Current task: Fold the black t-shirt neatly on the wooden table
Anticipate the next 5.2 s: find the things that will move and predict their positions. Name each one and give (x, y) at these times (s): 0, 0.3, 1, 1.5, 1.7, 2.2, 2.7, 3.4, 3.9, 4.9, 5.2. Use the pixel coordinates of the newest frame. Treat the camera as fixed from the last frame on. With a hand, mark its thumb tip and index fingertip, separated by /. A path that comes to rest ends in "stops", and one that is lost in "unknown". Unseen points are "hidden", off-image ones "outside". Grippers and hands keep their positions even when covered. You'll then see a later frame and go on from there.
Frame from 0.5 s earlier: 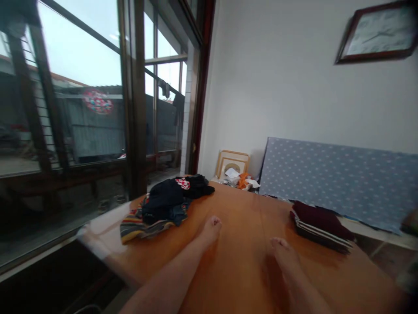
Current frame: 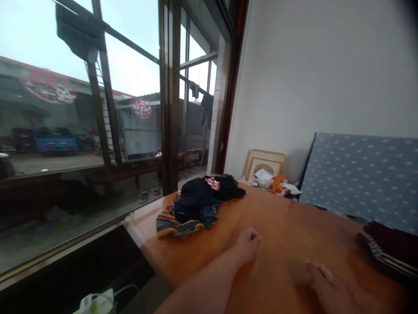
navy blue garment: (195, 195) (195, 195) (195, 195) (195, 195) (195, 195) (195, 195) (195, 195) (209, 209) (217, 222) (235, 228) (231, 227)
white garment with red and black print: (212, 183) (212, 183) (212, 183) (212, 183) (215, 182) (217, 185) (221, 187) (253, 243) (260, 255) (268, 266) (268, 266)
left hand: (260, 240)/(259, 242) (258, 235)/(258, 238) (242, 211)/(239, 208) (227, 195)/(224, 190) (226, 200)/(223, 194) (225, 200)/(220, 202) (224, 203)/(223, 209) (250, 220)/(246, 206) (248, 238)/(245, 225) (236, 217)/(237, 217) (262, 267)/(260, 266)
right hand: (311, 266)/(310, 269) (306, 265)/(315, 274) (301, 261)/(308, 276) stops

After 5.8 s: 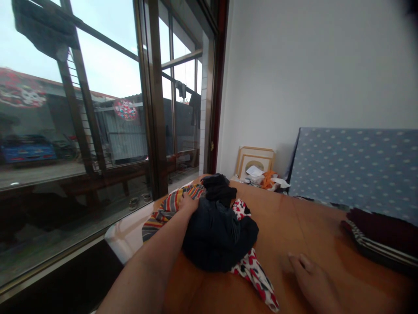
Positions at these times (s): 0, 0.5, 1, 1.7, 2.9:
multicolored striped garment: (171, 208) (200, 204) (231, 224) (188, 201) (161, 213)
left hand: (200, 197)/(191, 192) (239, 216)/(242, 215) (226, 205)/(217, 191) (175, 190)/(172, 190) (193, 201)/(193, 197)

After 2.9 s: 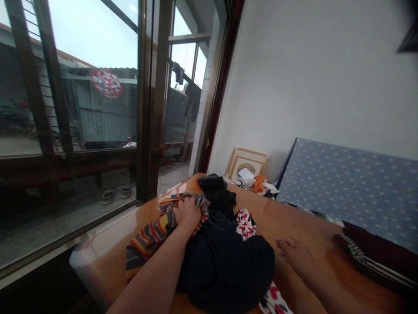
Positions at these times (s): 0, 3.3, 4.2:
black t-shirt: (212, 184) outside (351, 307)
navy blue garment: (225, 266) (225, 266) (207, 253)
white garment with red and black print: (247, 227) (247, 227) (254, 261)
multicolored striped garment: (160, 227) (167, 232) (210, 290)
left hand: (196, 208)/(196, 203) (210, 204)/(197, 204) (257, 264)/(254, 246)

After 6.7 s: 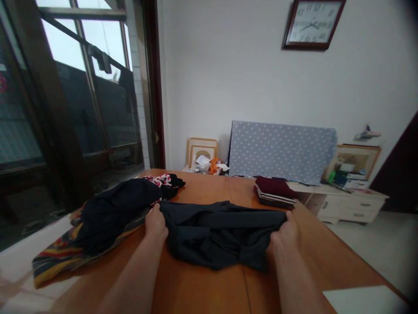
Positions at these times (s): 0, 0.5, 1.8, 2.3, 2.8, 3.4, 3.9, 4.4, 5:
black t-shirt: (221, 234) (223, 234) (223, 234) (224, 230) (223, 224) (217, 221) (225, 224) (230, 223) (222, 225)
left hand: (159, 204)/(162, 203) (163, 200)/(154, 201) (199, 216)/(196, 221) (187, 208)/(187, 209) (161, 202)/(161, 199) (169, 200)/(169, 200) (186, 206)/(183, 200) (209, 222)/(211, 213) (174, 203)/(170, 199)

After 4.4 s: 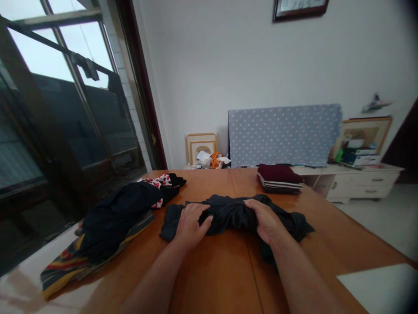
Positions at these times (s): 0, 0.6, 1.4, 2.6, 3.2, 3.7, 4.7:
black t-shirt: (232, 216) (225, 219) (225, 218) (210, 220) (209, 217) (209, 218) (213, 216)
left hand: (210, 218)/(211, 209) (174, 202)/(170, 199) (200, 209)/(203, 210) (201, 209)/(202, 212) (190, 201)/(193, 210) (189, 200)/(192, 212) (196, 203)/(201, 206)
right hand: (246, 204)/(242, 202) (249, 201)/(245, 201) (230, 234)/(230, 226) (222, 224)/(220, 213) (227, 213)/(235, 224) (227, 214)/(227, 224) (244, 200)/(239, 201)

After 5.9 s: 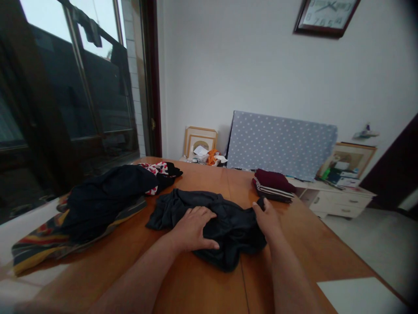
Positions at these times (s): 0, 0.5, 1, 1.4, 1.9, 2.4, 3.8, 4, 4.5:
black t-shirt: (216, 224) (205, 225) (211, 219) (218, 230) (221, 231) (210, 233) (223, 225) (222, 231) (222, 234)
right hand: (256, 203)/(261, 199) (223, 218)/(226, 203) (276, 204)/(271, 200) (276, 203)/(277, 198) (267, 198)/(263, 198) (241, 208)/(238, 215) unknown

